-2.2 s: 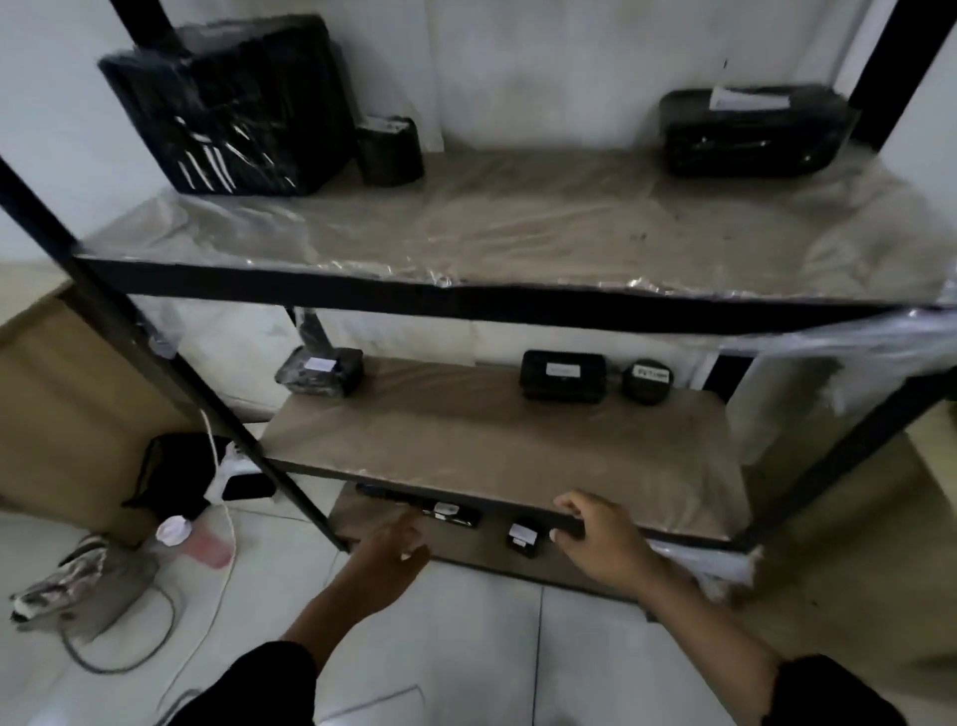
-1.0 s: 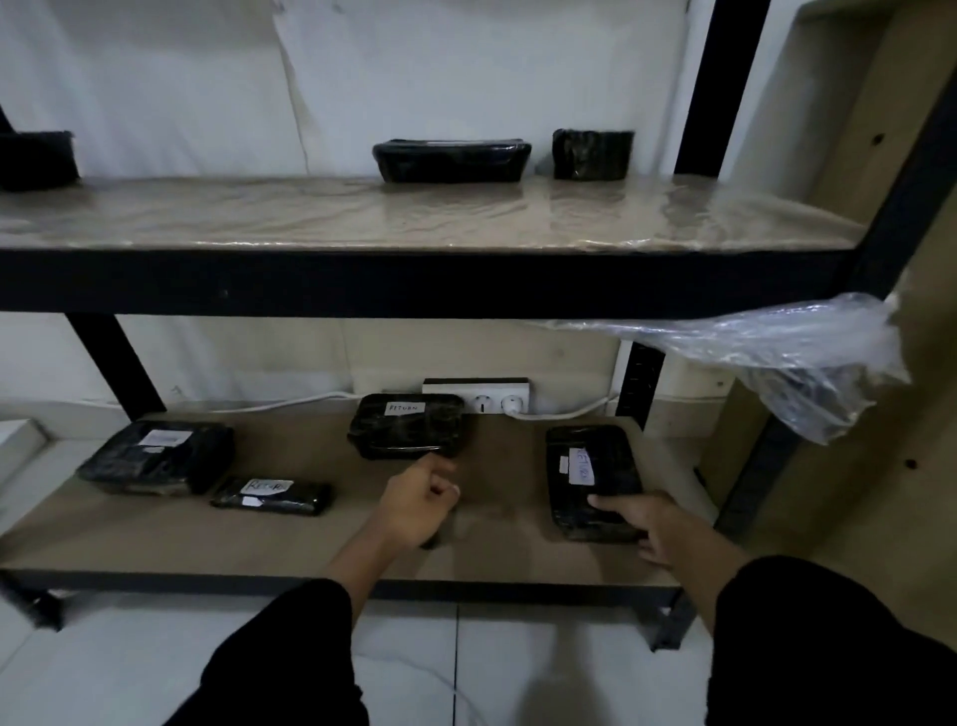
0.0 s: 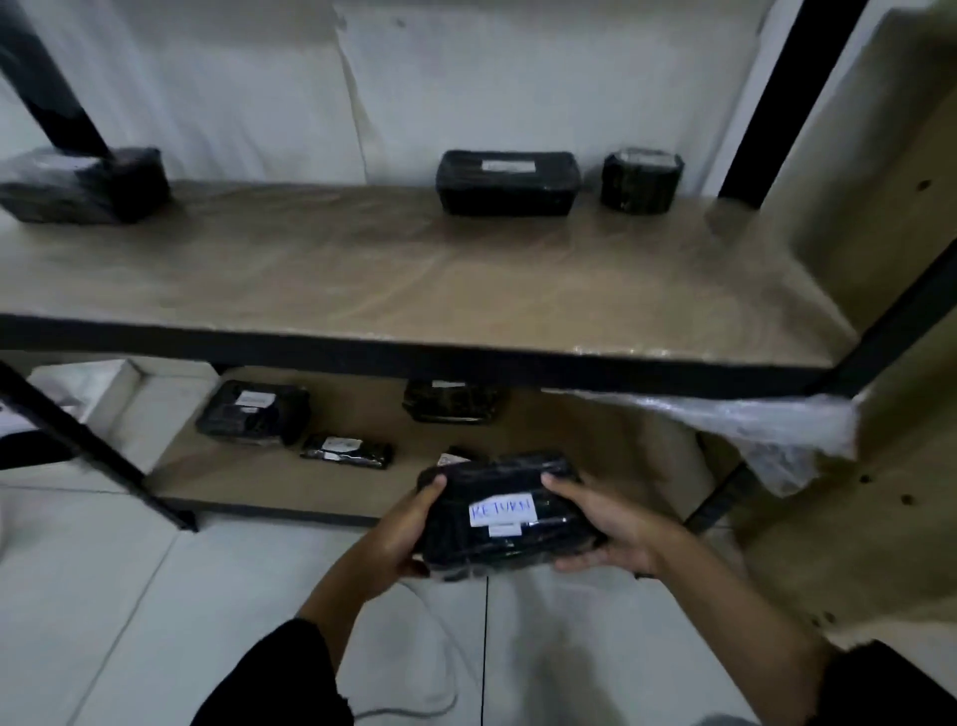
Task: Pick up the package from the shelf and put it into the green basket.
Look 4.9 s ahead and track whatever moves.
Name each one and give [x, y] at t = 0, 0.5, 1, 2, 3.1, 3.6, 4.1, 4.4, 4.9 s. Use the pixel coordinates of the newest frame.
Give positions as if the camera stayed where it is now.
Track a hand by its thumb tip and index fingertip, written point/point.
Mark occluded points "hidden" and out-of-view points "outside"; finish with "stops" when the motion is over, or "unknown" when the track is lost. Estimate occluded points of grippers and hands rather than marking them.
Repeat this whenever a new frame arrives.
flat black wrapped package with RETURN label: [504, 516] [545, 179] hidden hidden outside outside outside outside outside
left hand: [446, 471]/[460, 488] outside/[407, 162] unknown
right hand: [539, 480]/[537, 490] [748, 54]/[704, 149] unknown

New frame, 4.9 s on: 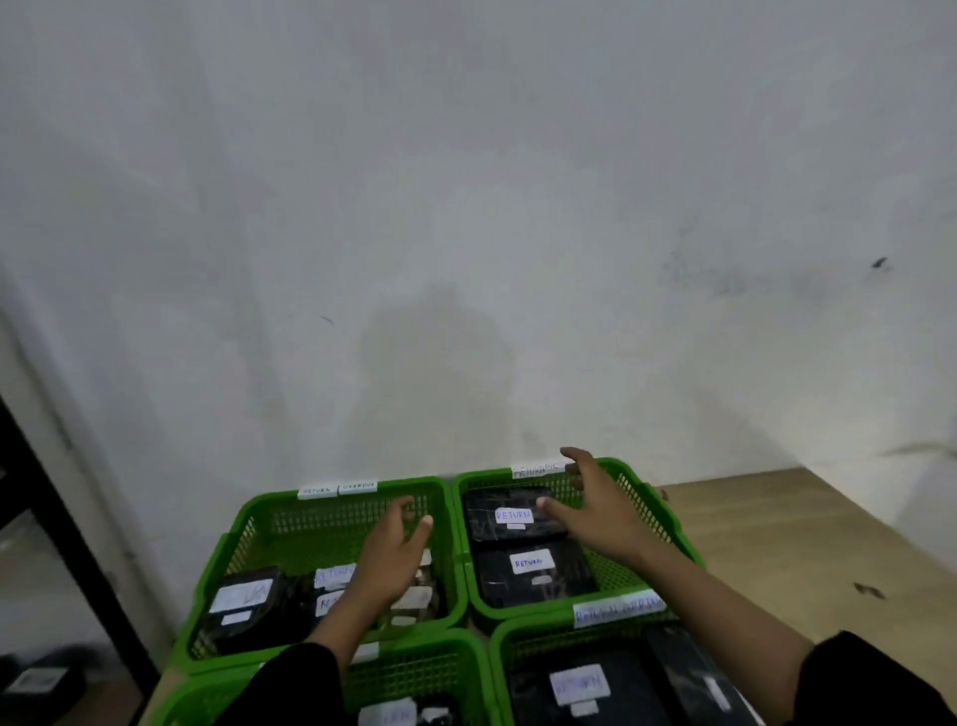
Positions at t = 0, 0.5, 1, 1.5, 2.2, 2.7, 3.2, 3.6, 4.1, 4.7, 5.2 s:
left hand: [430, 514]/[414, 496] [251, 617]/[262, 582] outside unknown
right hand: [534, 498]/[560, 444] [422, 660]/[471, 570] unknown

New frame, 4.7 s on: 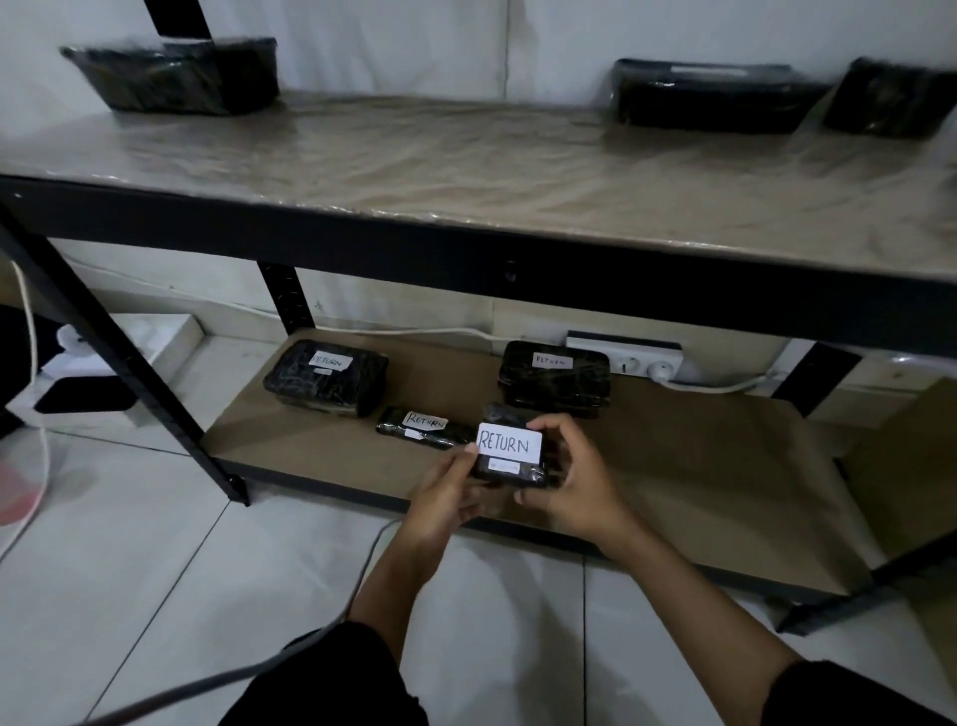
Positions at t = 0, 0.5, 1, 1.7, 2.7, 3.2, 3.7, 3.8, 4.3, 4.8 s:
small square black package: [510, 452] [601, 328] hidden hidden hidden hidden outside outside outside outside
left hand: [474, 445]/[489, 448] [485, 280]/[542, 320] unknown
right hand: [510, 494]/[521, 432] [662, 283]/[632, 261] unknown

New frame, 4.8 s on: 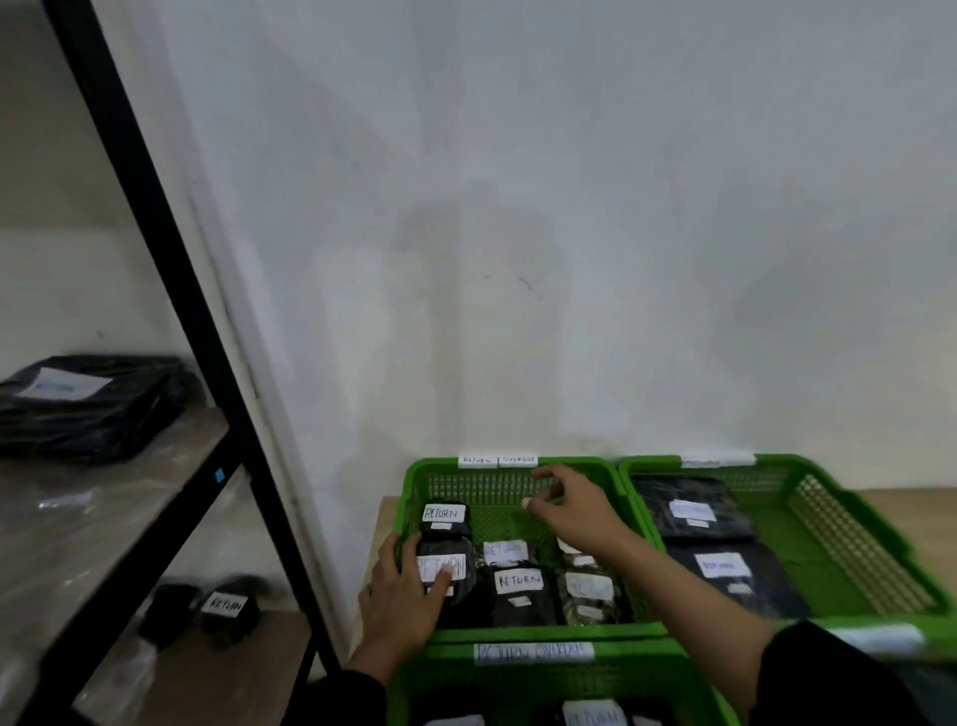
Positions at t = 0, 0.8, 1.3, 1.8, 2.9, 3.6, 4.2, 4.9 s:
left hand: [449, 557]/[417, 530] [256, 705]/[266, 668] unknown
right hand: [524, 498]/[529, 476] outside unknown

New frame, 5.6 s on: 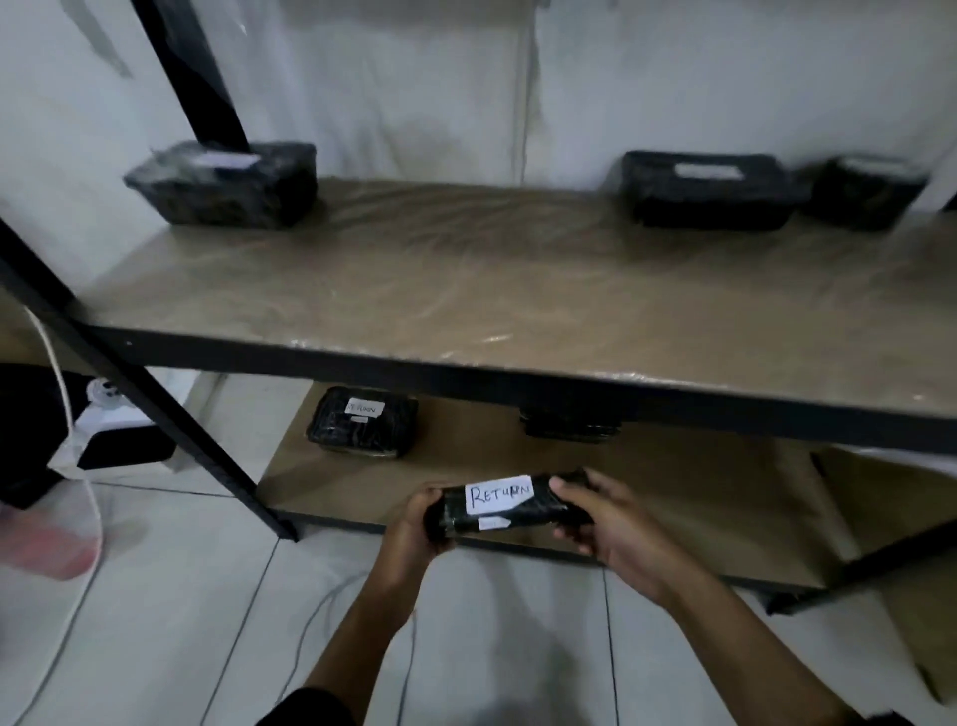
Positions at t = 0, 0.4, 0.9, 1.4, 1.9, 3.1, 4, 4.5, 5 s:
long slim black package: [505, 503] [642, 300] hidden hidden hidden hidden outside outside outside
left hand: [438, 493]/[463, 493] [413, 233]/[475, 276] unknown
right hand: [548, 484]/[542, 485] [840, 239]/[818, 234] unknown

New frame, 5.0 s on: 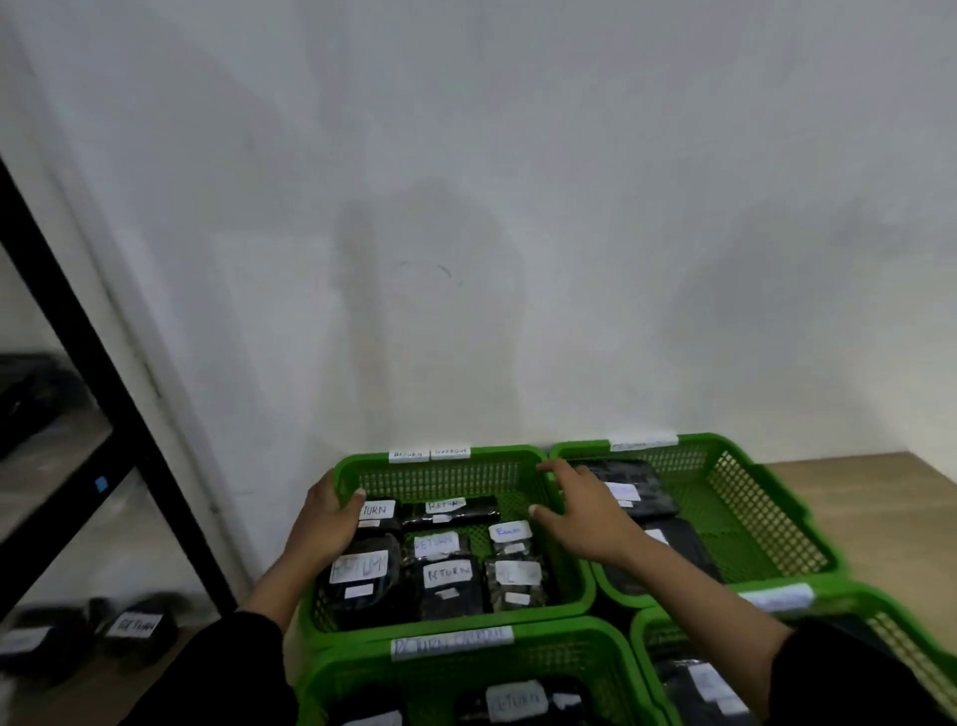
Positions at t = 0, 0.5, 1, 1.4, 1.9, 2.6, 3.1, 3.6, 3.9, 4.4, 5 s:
left hand: [361, 489]/[340, 468] [379, 611]/[363, 562] outside unknown
right hand: [527, 505]/[536, 464] [622, 688]/[624, 596] unknown

